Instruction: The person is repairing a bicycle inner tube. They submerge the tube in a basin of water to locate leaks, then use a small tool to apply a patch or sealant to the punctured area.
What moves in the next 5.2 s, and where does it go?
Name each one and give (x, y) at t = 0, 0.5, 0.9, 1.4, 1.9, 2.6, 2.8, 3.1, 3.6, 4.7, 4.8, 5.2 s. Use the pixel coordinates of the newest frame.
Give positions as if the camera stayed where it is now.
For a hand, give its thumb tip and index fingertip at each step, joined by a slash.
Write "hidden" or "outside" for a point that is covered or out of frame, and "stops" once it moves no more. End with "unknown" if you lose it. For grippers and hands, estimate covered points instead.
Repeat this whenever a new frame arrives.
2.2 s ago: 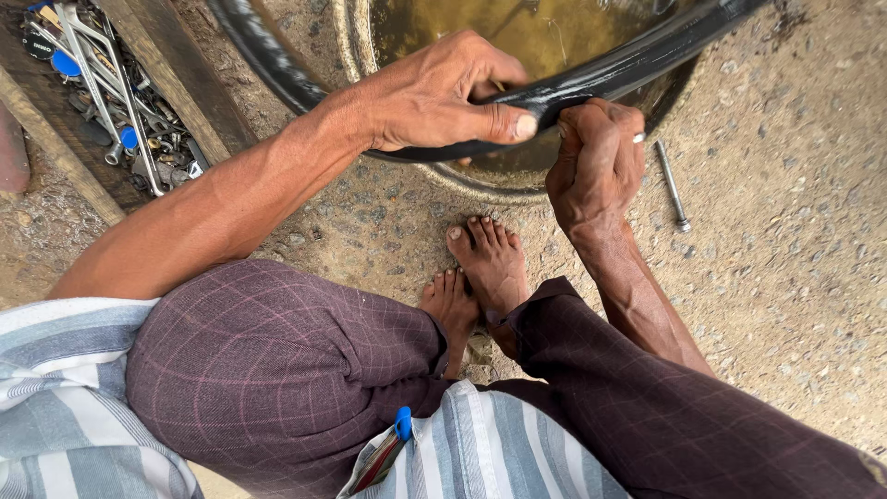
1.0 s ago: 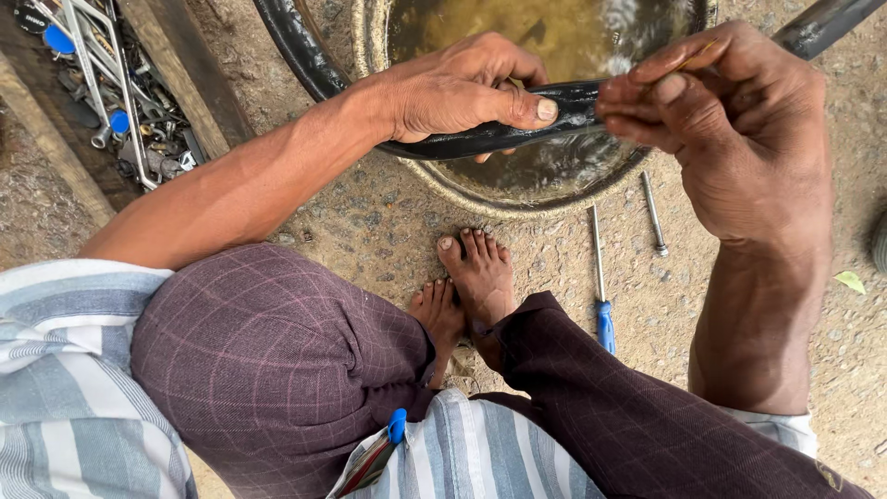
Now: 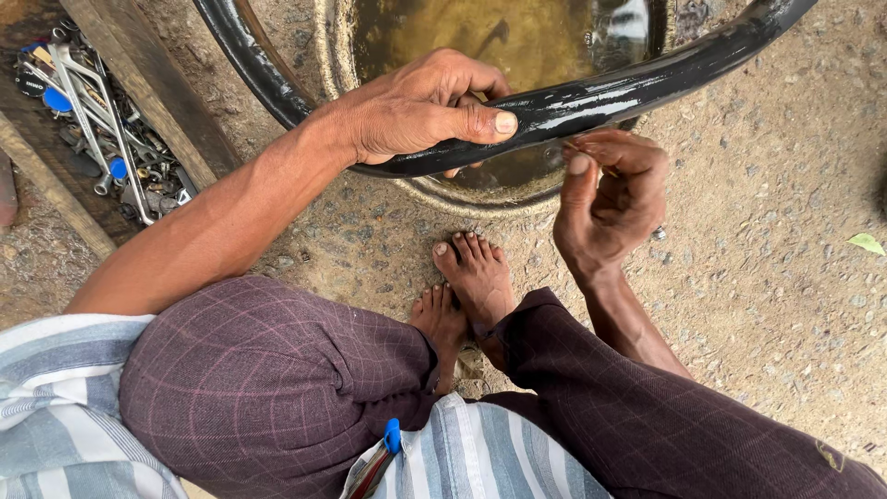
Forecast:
black bicycle inner tube: (547, 112) (542, 113) (539, 113) (543, 116) (541, 120) (502, 109) (501, 84) (498, 99) (503, 95) (480, 99) stops
thin wooden twig: (582, 152) (564, 144) (561, 140) (559, 138) (549, 138) (587, 145) (602, 152) hidden hidden hidden hidden (502, 114)
left hand: (509, 132)/(504, 137) (511, 134)/(511, 131) (510, 136)/(509, 130) (511, 144)/(511, 132) (516, 157)/(508, 145) (454, 150)/(467, 78) (449, 110)/(463, 60) (428, 96)/(456, 63) (443, 143)/(450, 103) (445, 152)/(459, 107) (447, 152)/(466, 103) (457, 159)/(477, 98)
right hand: (584, 154)/(591, 158) (566, 149)/(581, 145) (567, 146)/(580, 142) (564, 141)/(574, 135) (561, 145)/(573, 142) (591, 159)/(584, 151) (594, 158)/(586, 157) (597, 150)/(594, 150) (549, 127)/(545, 132) (575, 69)/(579, 73) (554, 99)/(564, 101) (526, 130)/(544, 133)

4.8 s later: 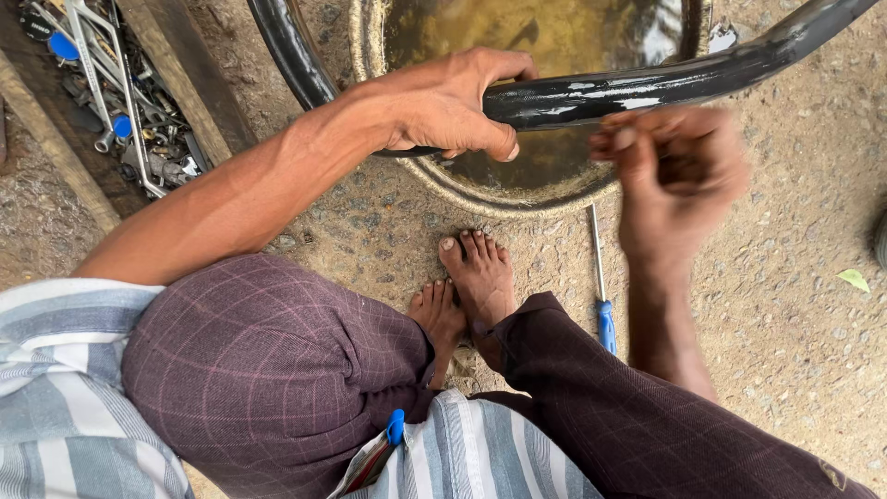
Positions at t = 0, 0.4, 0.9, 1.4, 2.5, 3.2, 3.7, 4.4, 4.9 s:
black bicycle inner tube: (547, 101) (543, 105) (541, 106) (542, 108) (545, 113) (554, 116) (571, 108) (570, 95) (588, 98)
thin wooden twig: hidden (575, 116) (573, 113) (570, 113) (564, 120) (575, 151) stops
left hand: (502, 154)/(526, 106) (514, 163)/(539, 103) (517, 162)/(544, 105) (518, 164)/(546, 107) (509, 161)/(521, 131) (491, 160)/(514, 105) (480, 120)/(492, 79) (464, 90)/(465, 63) (479, 94)/(484, 57)
right hand: (634, 120)/(641, 124) (588, 145)/(605, 149) (590, 142)/(608, 147) (581, 134)/(597, 144) (564, 129)/(568, 131) (630, 124)/(669, 80) (664, 132)/(675, 101) (681, 129)/(694, 68) (691, 146)/(717, 90)

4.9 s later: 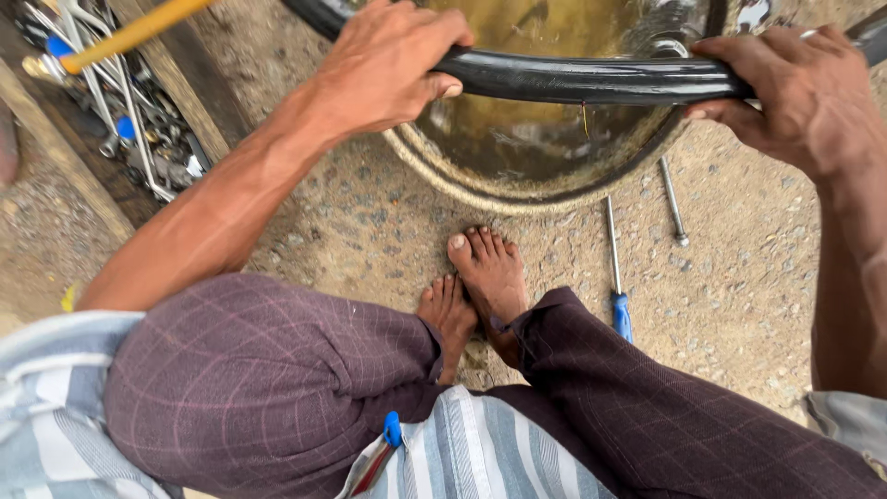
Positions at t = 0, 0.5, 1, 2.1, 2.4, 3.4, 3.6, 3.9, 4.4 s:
black bicycle inner tube: (575, 80) (598, 35) (577, 7) (549, 23) (550, 21) (541, 28) (541, 28) (545, 30) (576, 33)
left hand: (460, 88)/(459, 50) (446, 64)/(464, 43) (440, 77)/(467, 30) (418, 58)/(453, 36) (416, 60)/(453, 41) (413, 70)/(454, 46) (422, 67)/(455, 46) (425, 46)/(447, 41) (446, 77)/(474, 40)
right hand: (694, 119)/(717, 57) (804, 40)/(837, 3) (709, 14)/outside (673, 43)/outside (660, 37)/outside (660, 44)/outside (661, 46)/outside (658, 47)/(666, 6) (673, 65)/(696, 14)

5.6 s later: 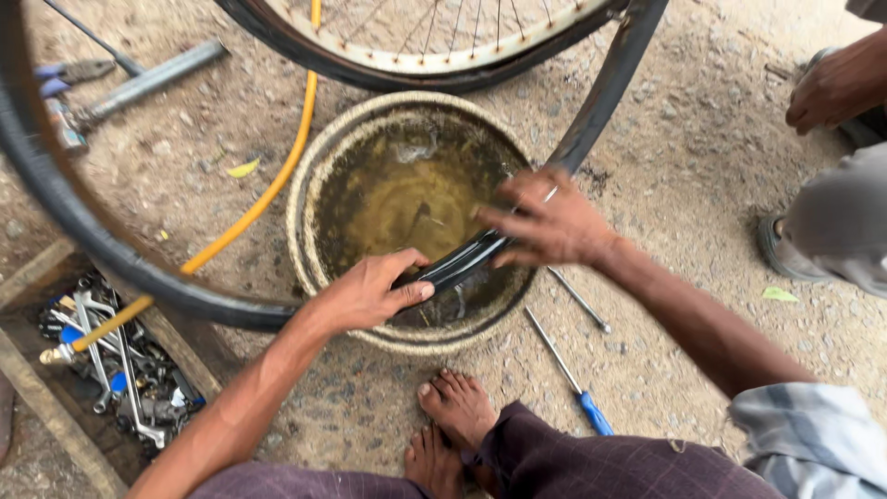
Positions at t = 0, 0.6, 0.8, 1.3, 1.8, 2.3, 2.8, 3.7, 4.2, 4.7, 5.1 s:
black bicycle inner tube: (457, 263) (421, 242) (436, 232) (427, 226) (444, 223) (439, 222) (440, 222) (445, 229) (439, 230) (419, 229) (441, 223)
left hand: (428, 292)/(422, 272) (358, 277)/(352, 262) (357, 272)/(350, 255) (234, 246)/(233, 231) (354, 262)/(383, 242) (359, 262)/(382, 241) (358, 261)/(385, 241) (355, 256)/(384, 241) (326, 263)/(353, 240) (287, 266)/(301, 240) (365, 262)/(377, 232)
right hand: (516, 247)/(490, 204) (451, 400)/(444, 383) (453, 400)/(445, 382) (450, 397)/(448, 375) (540, 177)/(564, 145) (534, 179)/(563, 148) (537, 174)/(561, 139) (460, 399)/(449, 374) (456, 398)/(449, 380) (473, 411)/(452, 377) (461, 399)/(448, 379)

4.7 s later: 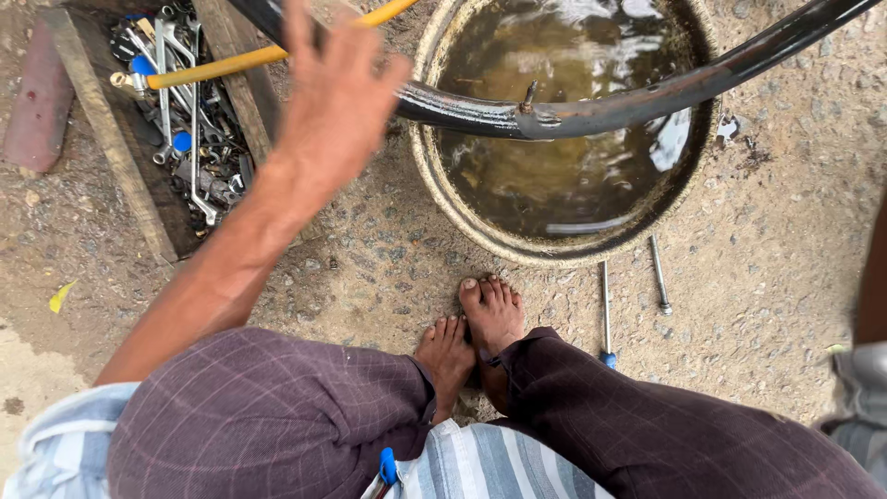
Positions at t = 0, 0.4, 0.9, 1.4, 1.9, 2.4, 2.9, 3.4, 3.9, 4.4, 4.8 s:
black bicycle inner tube: (506, 119) (546, 123) (538, 123) (538, 124) (552, 126) (528, 126) (507, 143) (509, 154) (557, 150) (560, 133) (552, 136)
left hand: (367, 98)/(394, 73) (452, 132)/(479, 103) (454, 133)/(469, 111) (451, 134)/(474, 108) (459, 130)/(486, 104) (451, 131)/(493, 102) (473, 158)/(481, 114) (480, 167)/(478, 107) (487, 154)/(494, 117) (472, 140)/(501, 116) (470, 139)/(499, 119)
right hand: (479, 323)/(473, 284) (473, 309)/(471, 286) (470, 310)/(467, 287) (470, 310)/(467, 286) (470, 306)/(470, 283) (584, 165)/(578, 124) (535, 129)/(540, 104) (549, 172)/(542, 130) (651, 123)/(653, 107) (742, 146)/(770, 83) (732, 132)/(774, 99)

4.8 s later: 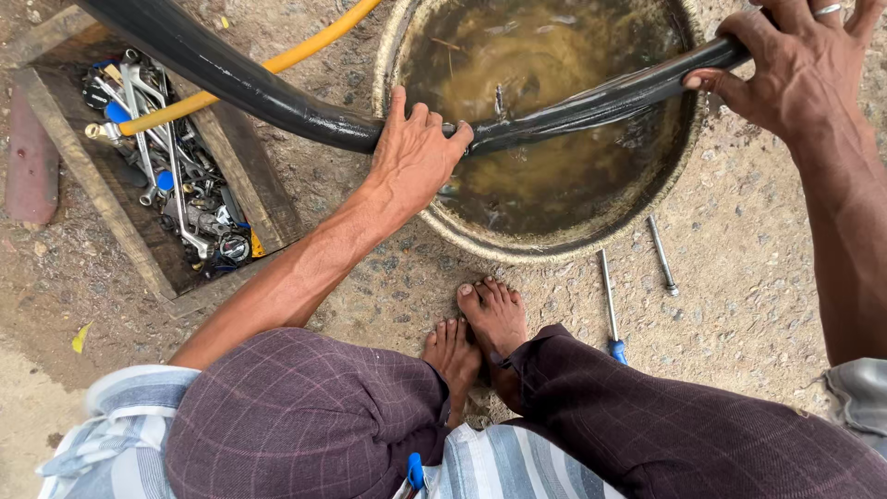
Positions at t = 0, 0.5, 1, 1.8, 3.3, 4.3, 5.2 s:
black bicycle inner tube: (520, 130) (518, 125) (524, 120) (484, 114) (490, 81) (498, 74) (519, 121)
left hand: (437, 148)/(462, 123) (431, 151)/(463, 115) (431, 138)/(462, 115) (353, 155)/(400, 137) (391, 129)/(428, 95) (392, 130)/(431, 93) (365, 112)/(424, 67)
right hand: (702, 95)/(738, 56) (463, 298)/(465, 273) (472, 298)/(467, 276) (469, 295)/(464, 275) (614, 17)/outside (625, 6)/outside outside

